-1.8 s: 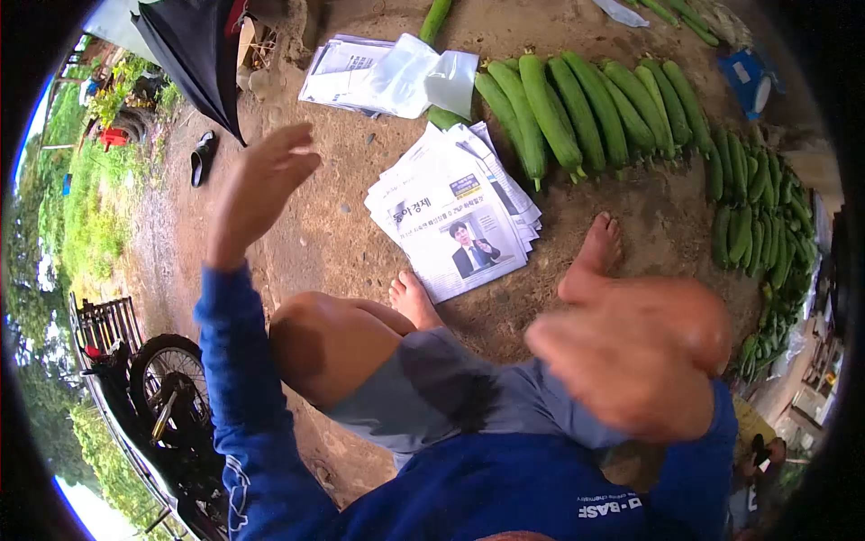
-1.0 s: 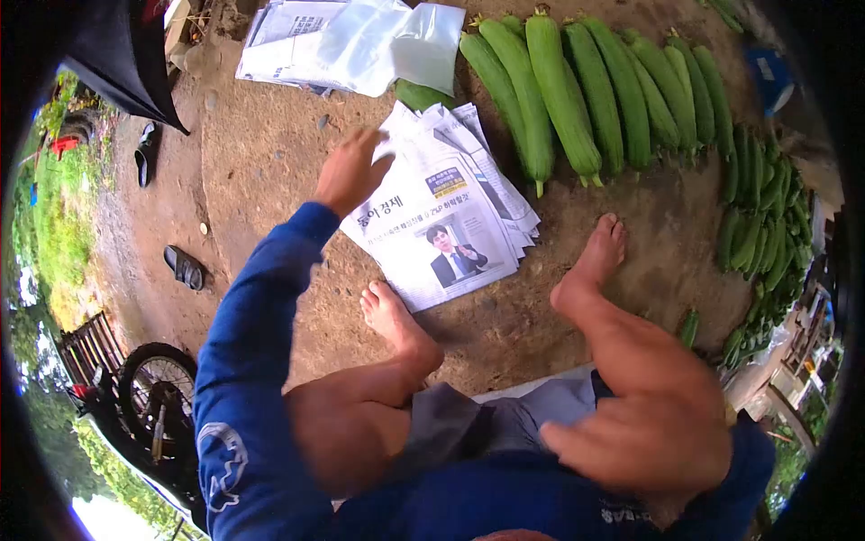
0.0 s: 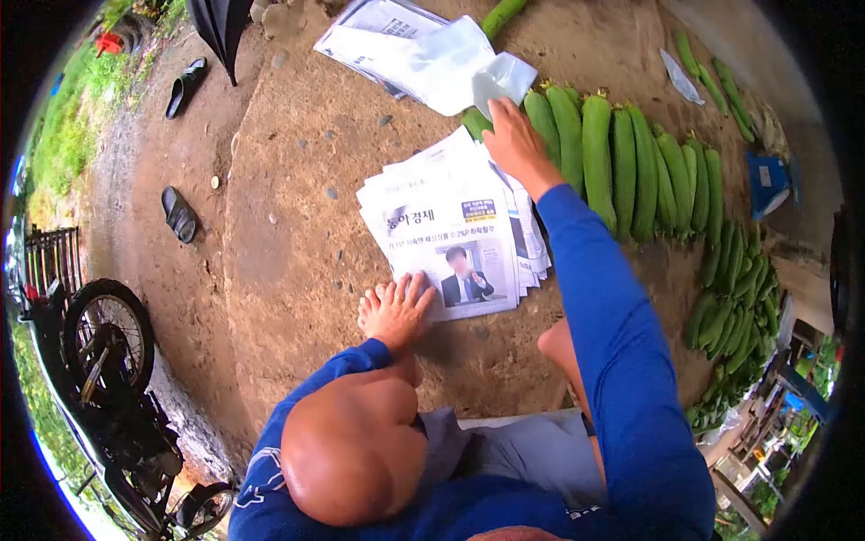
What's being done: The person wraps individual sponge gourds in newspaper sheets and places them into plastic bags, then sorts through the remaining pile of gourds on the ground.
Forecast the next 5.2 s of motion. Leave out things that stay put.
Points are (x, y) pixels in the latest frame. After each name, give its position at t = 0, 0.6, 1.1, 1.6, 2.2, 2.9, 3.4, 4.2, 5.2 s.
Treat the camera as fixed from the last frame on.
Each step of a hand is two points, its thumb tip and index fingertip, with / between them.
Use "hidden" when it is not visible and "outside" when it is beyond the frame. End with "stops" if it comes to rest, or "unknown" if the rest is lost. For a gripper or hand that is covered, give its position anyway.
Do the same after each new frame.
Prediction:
bundle of folded plastic bags: (466, 70) (492, 19) (551, 224) (716, 34) (609, 236) (591, 271) (584, 217) (711, 281) (786, 182)
left hand: (424, 325)/(430, 288) (423, 327)/(429, 291) (427, 387)/(448, 258) unknown
right hand: (489, 133)/(492, 104) outside (650, 94)/(614, 88) (742, 511)/(803, 320) (688, 353)/(664, 302) (723, 477)/(703, 422) (701, 310)/(719, 210) (808, 322)/(788, 261) unknown

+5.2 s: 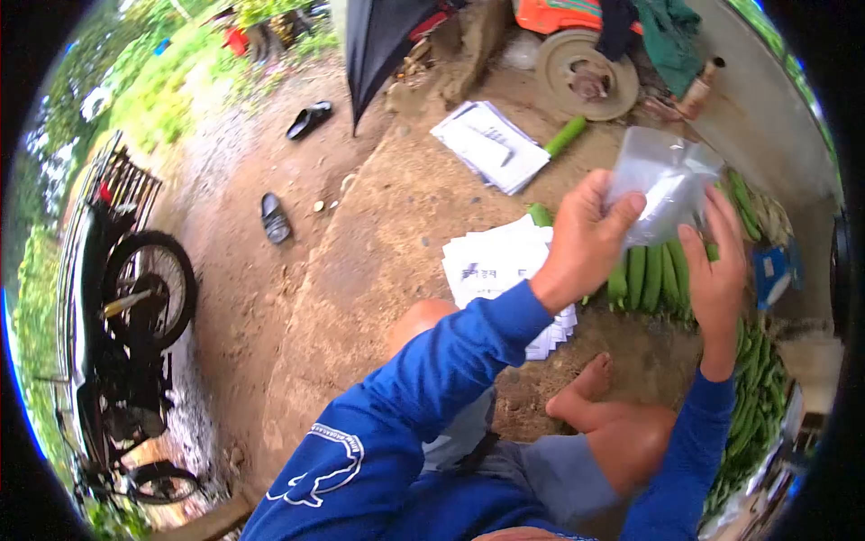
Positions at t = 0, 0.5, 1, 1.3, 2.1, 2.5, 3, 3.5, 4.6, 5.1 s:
bundle of folded plastic bags: (662, 187) (659, 234) (639, 274) (605, 303) (598, 236) (614, 245) (627, 123) (609, 169) stops
single clear plastic bag: hidden (651, 209) (641, 239) (627, 209) (563, 180) (511, 170) (581, 187) (612, 254) (653, 349) (647, 339)
left hand: (642, 197)/(638, 189) (627, 186)/(624, 185) (631, 199)/(622, 224) (589, 153)/(603, 177) (519, 137)/(551, 124) (471, 114)/(465, 78) (566, 148)/(556, 148) (611, 182)/(613, 166) (620, 258)/(617, 255) (637, 243)/(621, 246)
right hand: (690, 229)/(705, 195) (706, 243)/(690, 224) (661, 257)/(656, 237) (646, 248)/(638, 221) (666, 225)/(664, 224) (677, 236)/(675, 237) (667, 126)/(672, 126) (639, 303)/(682, 207) (672, 303)/(666, 296) (681, 294)/(677, 292)

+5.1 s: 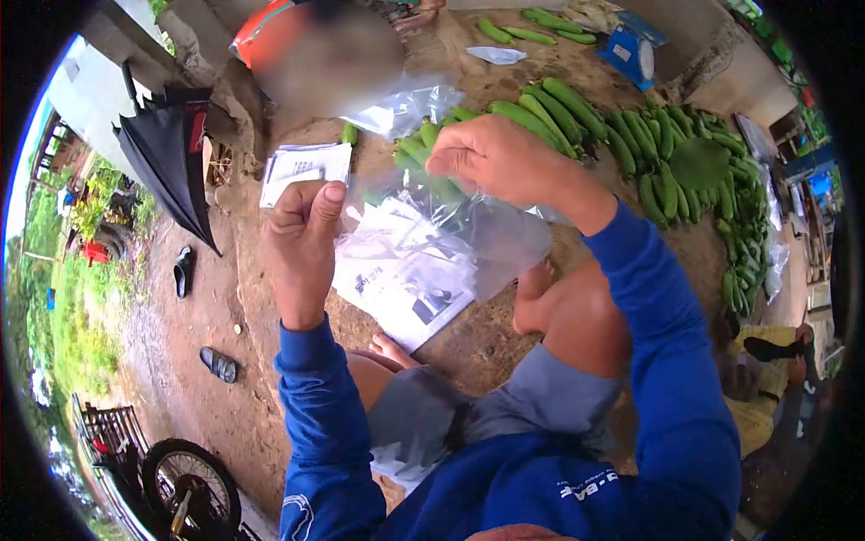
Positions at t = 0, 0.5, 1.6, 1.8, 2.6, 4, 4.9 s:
single clear plastic bag: (439, 237) (457, 238) (372, 214) (377, 208) (417, 196) (427, 239) (377, 132)
left hand: (332, 186)/(337, 197) (320, 179)/(315, 168) (241, 204)/(260, 182) (254, 203)/(271, 180) (297, 181)/(303, 175) (361, 222)/(355, 199) (222, 200)/(222, 174)
right hand: (432, 171)/(439, 170) (439, 208)/(433, 193) (467, 168)/(488, 164) (469, 160)/(488, 155) (495, 155)/(502, 161) (406, 165)/(395, 163) (470, 161)/(462, 144)

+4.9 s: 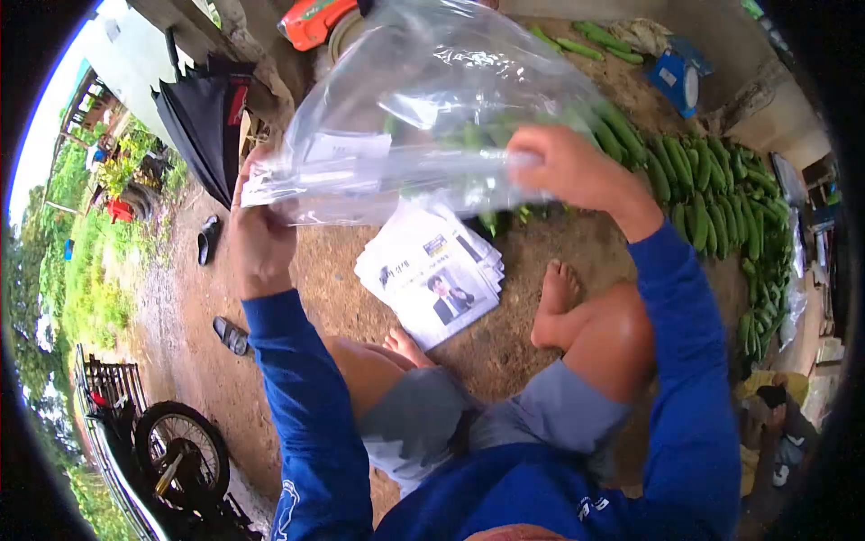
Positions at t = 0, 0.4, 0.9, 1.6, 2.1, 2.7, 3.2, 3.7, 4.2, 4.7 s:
single clear plastic bag: (426, 128) (446, 107) (448, 128) (405, 183) (419, 180) (426, 184) (423, 186) (427, 182) stops
left hand: (259, 176)/(262, 150) (254, 181)/(256, 156) (295, 172)/(287, 154) (274, 193)/(262, 167) (275, 201)/(275, 196) (292, 200)/(286, 195) (288, 199)/(285, 195) (295, 198)/(288, 193) (301, 196)/(289, 191) (303, 195)/(293, 190)
right hand: (516, 170)/(509, 152) (565, 173)/(552, 150) (622, 94)/(600, 86) (522, 156)/(513, 143) (519, 161)/(522, 151) (524, 155)/(522, 147) (519, 158)/(520, 150) (522, 156)/(525, 149) (526, 153)/(525, 149) (525, 149)/(524, 145)

